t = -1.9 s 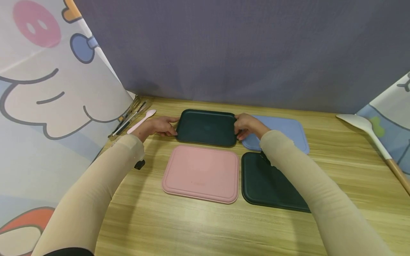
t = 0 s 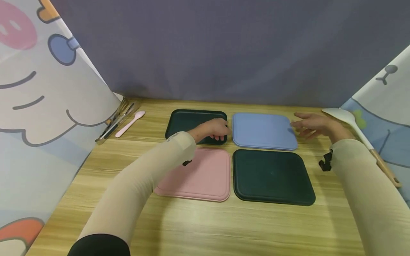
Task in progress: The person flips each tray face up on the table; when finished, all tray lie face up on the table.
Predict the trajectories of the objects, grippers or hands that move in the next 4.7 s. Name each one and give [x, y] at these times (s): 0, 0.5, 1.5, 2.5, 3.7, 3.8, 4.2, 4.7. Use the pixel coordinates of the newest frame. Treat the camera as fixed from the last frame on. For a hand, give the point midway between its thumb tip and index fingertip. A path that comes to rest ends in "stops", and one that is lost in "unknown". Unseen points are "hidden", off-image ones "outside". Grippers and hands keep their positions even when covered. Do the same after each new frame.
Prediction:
light blue tray: [263, 131] [263, 131] [264, 131] [264, 131] [268, 124] [269, 123] stops
left hand: [231, 127] [236, 134] [236, 134] [236, 133] [247, 116] [249, 114] [255, 109] [253, 110]
right hand: [297, 117] [294, 120] [293, 125] [293, 125] [295, 124] [295, 124] [295, 125] [294, 114]

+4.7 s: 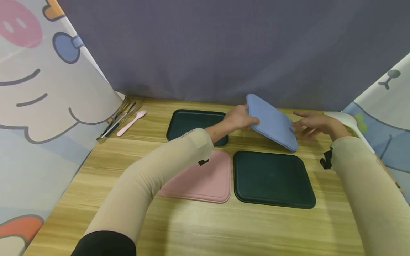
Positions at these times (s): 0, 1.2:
right hand: [296, 116] [253, 89]

